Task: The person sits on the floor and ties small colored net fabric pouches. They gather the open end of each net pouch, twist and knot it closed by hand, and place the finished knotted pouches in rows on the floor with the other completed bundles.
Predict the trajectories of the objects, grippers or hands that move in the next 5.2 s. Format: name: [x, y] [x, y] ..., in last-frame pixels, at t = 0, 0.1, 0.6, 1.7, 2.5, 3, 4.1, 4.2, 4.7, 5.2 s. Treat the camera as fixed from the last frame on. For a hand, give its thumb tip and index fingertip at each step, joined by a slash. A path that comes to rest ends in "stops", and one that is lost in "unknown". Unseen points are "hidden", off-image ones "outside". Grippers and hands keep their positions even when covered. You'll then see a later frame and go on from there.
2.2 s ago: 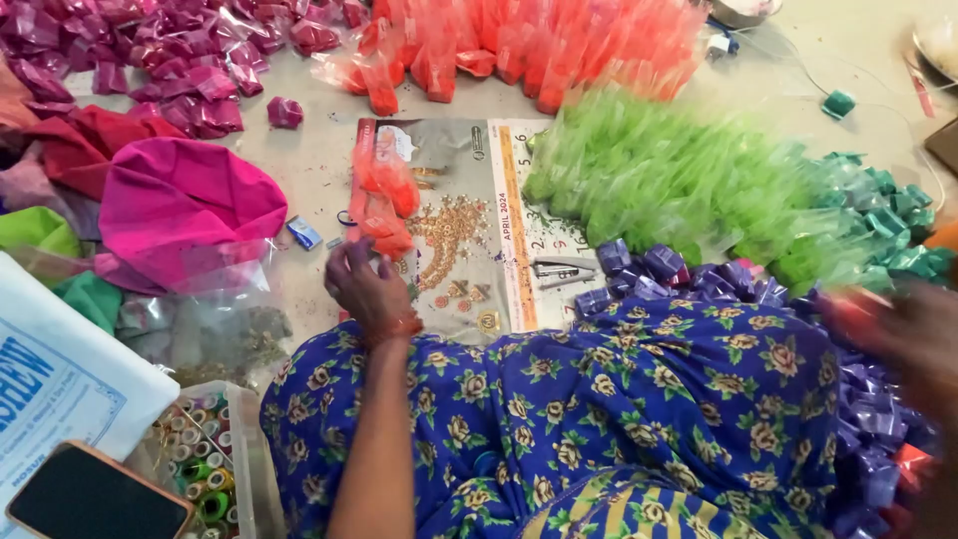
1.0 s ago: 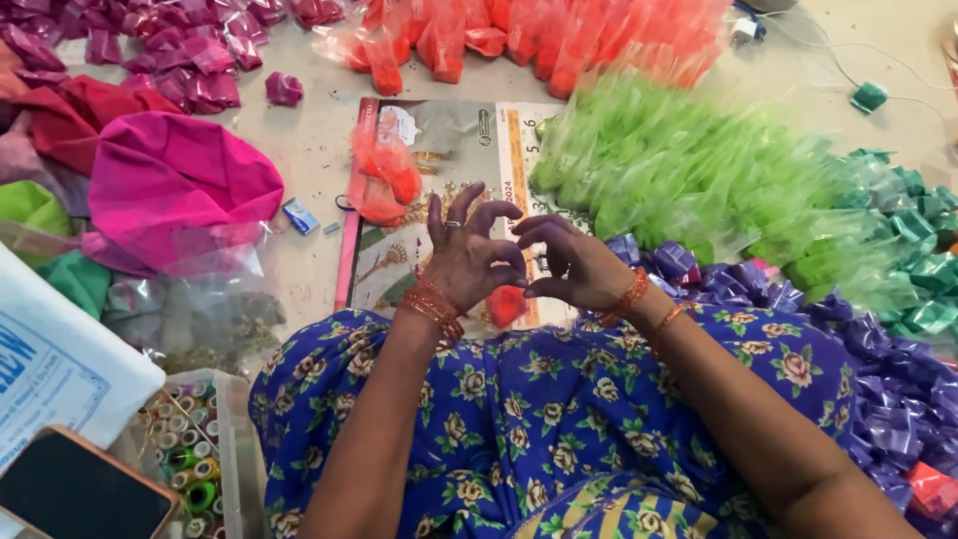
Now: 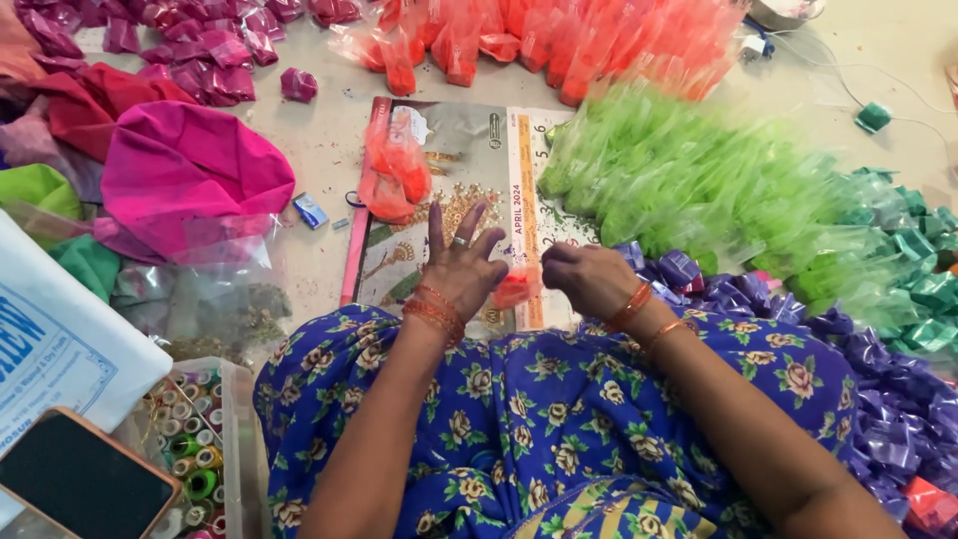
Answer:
clear pouch with orange filling: [513, 287] [513, 296] [522, 277] [511, 286] [505, 277] [511, 271] [521, 287] [526, 288] [556, 300] [558, 298]
left hand: [494, 278]/[493, 284] [496, 285]/[496, 289] [464, 261]/[439, 234] [449, 254]/[430, 247] [435, 249]/[430, 250] [442, 247]/[439, 250] [507, 271]/[513, 255] [512, 273]/[519, 259] [542, 288]/[551, 275] [553, 282]/[556, 273]
right hand: [549, 285]/[546, 281] [541, 300]/[536, 289] [549, 255]/[541, 264] [516, 282]/[517, 277] [522, 265]/[522, 266] [521, 270]/[526, 264] [546, 254]/[543, 244] [548, 253]/[549, 245] [554, 256]/[554, 251] [547, 245]/[551, 242]

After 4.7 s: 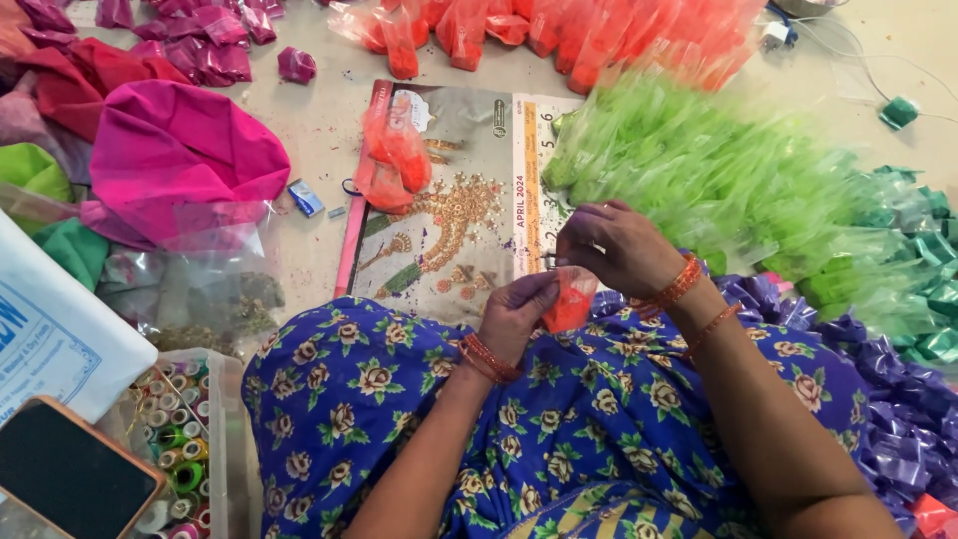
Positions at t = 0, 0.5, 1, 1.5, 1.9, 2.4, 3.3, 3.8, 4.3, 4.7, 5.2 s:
clear pouch with orange filling: [567, 302] [570, 301] [544, 281] [539, 302] [554, 314] [542, 320] [544, 328] [563, 338] [526, 305] [522, 302] [522, 311]
left hand: [553, 290]/[563, 276] [565, 283]/[568, 274] [518, 261]/[524, 253] [504, 264]/[517, 241] [525, 281]/[536, 260] [511, 274]/[536, 242] [521, 282]/[544, 257] [541, 297]/[563, 283] [495, 275]/[509, 259] [492, 271]/[503, 249] [489, 270]/[500, 239]
right hand: [567, 258]/[567, 253] [560, 247]/[564, 243] [573, 245]/[573, 244] [566, 272]/[565, 239] [571, 248]/[581, 210] [564, 294]/[556, 265] [595, 284]/[582, 261] [579, 279]/[597, 264] [536, 292]/[554, 265] [540, 284]/[550, 268] [535, 289]/[530, 284]

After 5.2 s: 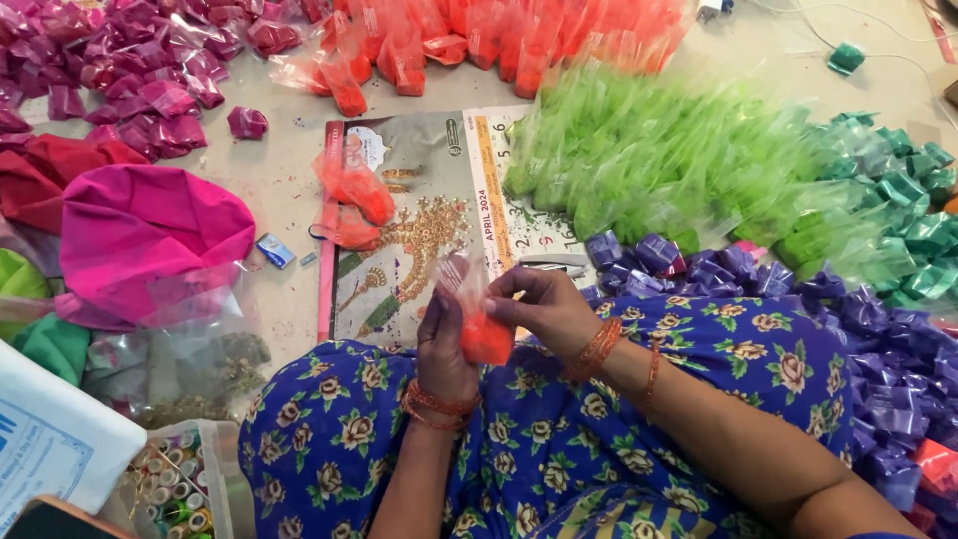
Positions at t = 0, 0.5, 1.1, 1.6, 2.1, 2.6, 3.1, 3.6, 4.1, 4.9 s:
clear pouch with orange filling: [484, 331] [499, 308] [489, 300] [487, 297] [487, 296] [487, 291] [483, 298] [477, 300] [483, 297] [491, 292]
left hand: [442, 297]/[451, 263] [490, 289]/[461, 276] [473, 282]/[446, 281] [469, 295]/[441, 274] [466, 295]/[437, 272] [463, 288]/[411, 254] [474, 328]/[425, 286] [466, 318]/[476, 288] [497, 286]/[485, 287] [447, 293]/[459, 268]
right hand: [491, 307]/[488, 302] [502, 287]/[503, 285] [498, 288]/[502, 287] [500, 284]/[504, 279] [501, 283]/[505, 278] [503, 276]/[504, 273] [493, 293]/[491, 275] [500, 316]/[510, 293] [493, 325]/[497, 292] [520, 305]/[524, 288]

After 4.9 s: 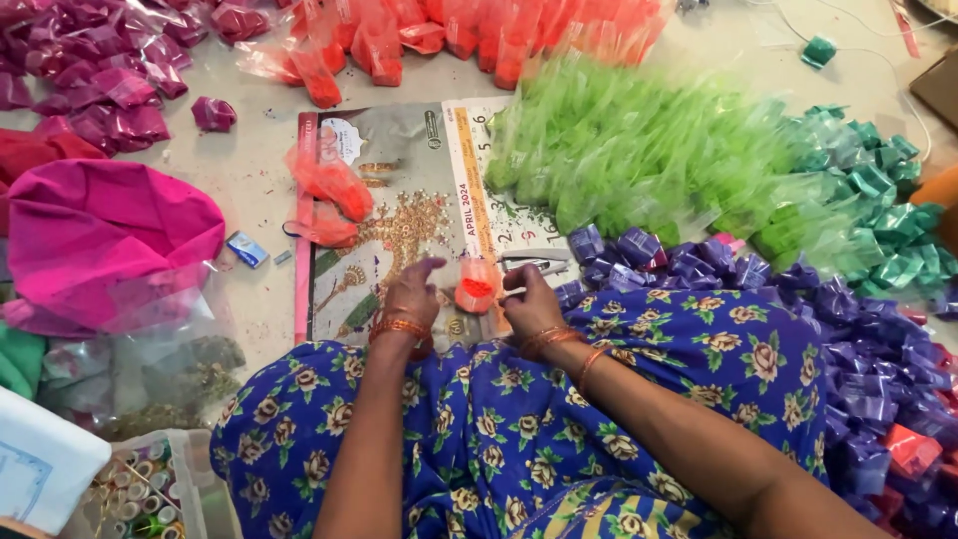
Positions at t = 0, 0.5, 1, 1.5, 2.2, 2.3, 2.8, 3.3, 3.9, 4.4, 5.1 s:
clear pouch with orange filling: [476, 286] [479, 292] [477, 292] [466, 303] [471, 329] [477, 331] [490, 336] [496, 317] [491, 325] [458, 312] [467, 331]
left hand: [431, 288]/[442, 261] [476, 319]/[471, 272] [481, 318]/[441, 286] [473, 313]/[452, 275] [473, 300]/[470, 297] [471, 302]/[469, 297] [481, 314]/[483, 305] [483, 324]/[473, 319] [474, 304]/[477, 297] [416, 298]/[423, 291] [429, 299]/[440, 300]
right hand: [506, 299]/[509, 282] [483, 323]/[498, 275] [487, 309]/[503, 276] [469, 311]/[461, 287] [470, 283]/[472, 278] [472, 278]/[474, 272] [470, 275]/[473, 267] [480, 260]/[485, 251] [477, 258]/[478, 251] [485, 295]/[484, 286] [478, 307]/[475, 294]

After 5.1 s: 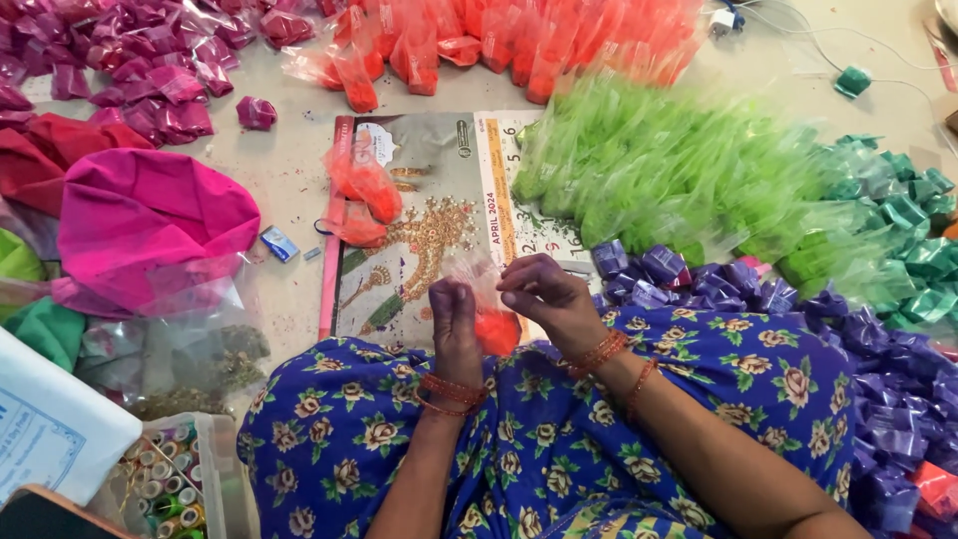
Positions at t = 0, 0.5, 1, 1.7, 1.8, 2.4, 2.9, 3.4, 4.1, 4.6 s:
clear pouch with orange filling: [495, 325] [501, 344] [506, 362] [513, 373] [512, 372] [490, 323] [499, 329] [479, 322] [467, 318] [475, 327]
left hand: [459, 291]/[469, 293] [475, 298]/[485, 287] [497, 311]/[508, 300] [514, 320]/[523, 315] [513, 320]/[523, 315] [459, 291]/[464, 286] [477, 293]/[483, 288] [450, 286]/[454, 281] [425, 283]/[432, 282] [443, 290]/[448, 289]
right hand: [508, 301]/[506, 288] [507, 305]/[510, 265] [531, 310]/[527, 299] [550, 339]/[550, 329] [547, 333]/[549, 323] [495, 322]/[508, 299] [506, 303]/[507, 290] [493, 322]/[499, 309] [489, 324]/[495, 317] [494, 329]/[503, 311]

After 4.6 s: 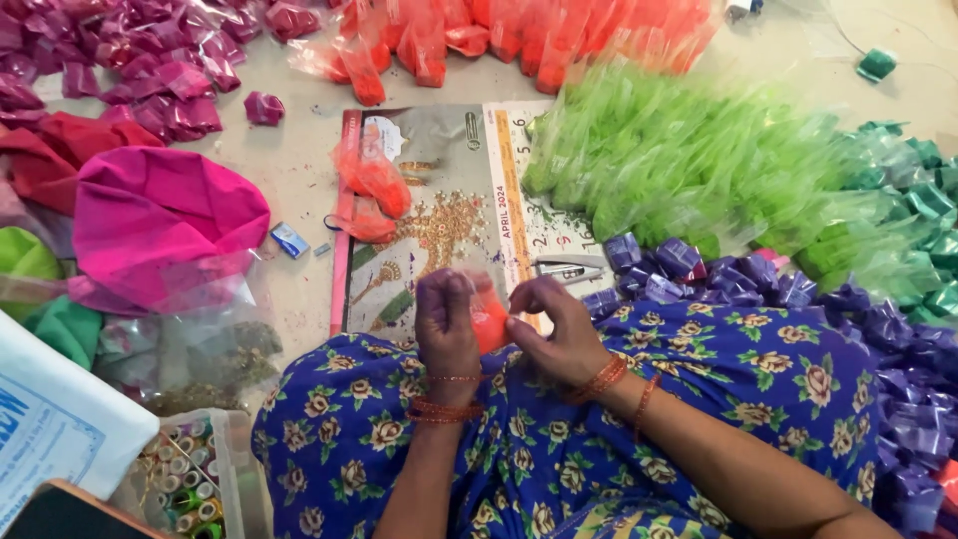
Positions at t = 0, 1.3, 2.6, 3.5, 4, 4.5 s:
clear pouch with orange filling: [486, 320] [495, 304] [497, 304] [511, 322] [509, 324] [503, 307]
left hand: [455, 282]/[460, 281] [489, 307]/[483, 297] [495, 290]/[497, 281] [516, 309]/[512, 304] [513, 306]/[510, 303] [495, 302]/[485, 293]
right hand: [507, 322]/[515, 304] [508, 301]/[511, 291] [511, 282]/[515, 269] [521, 272]/[511, 270] [503, 297]/[496, 290] [510, 296]/[513, 289]

